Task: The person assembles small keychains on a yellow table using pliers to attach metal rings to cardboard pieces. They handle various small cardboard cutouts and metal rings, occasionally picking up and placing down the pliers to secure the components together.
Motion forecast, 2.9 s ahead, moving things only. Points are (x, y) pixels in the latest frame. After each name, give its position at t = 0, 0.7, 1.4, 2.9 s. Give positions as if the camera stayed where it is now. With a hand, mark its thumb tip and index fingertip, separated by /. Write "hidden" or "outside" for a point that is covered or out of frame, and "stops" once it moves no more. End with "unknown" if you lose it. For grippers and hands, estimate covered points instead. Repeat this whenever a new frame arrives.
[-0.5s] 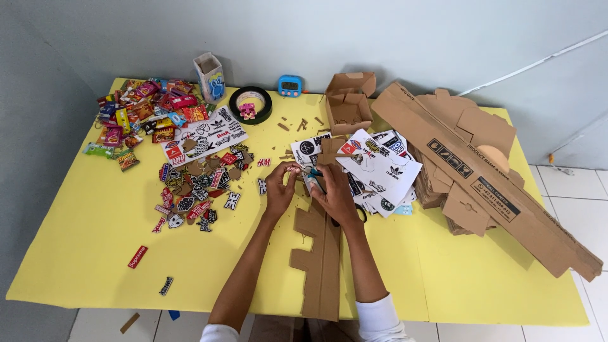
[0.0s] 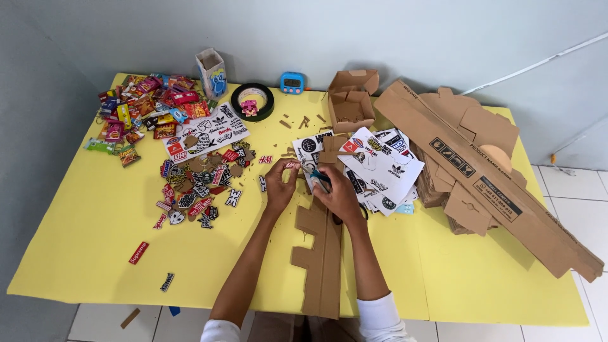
small red and white logo cutout: (293, 165) (293, 165) (293, 166) (306, 173)
left hand: (298, 165)/(300, 162) (297, 164)/(299, 161) (299, 165)/(300, 163) (311, 173)/(314, 172)

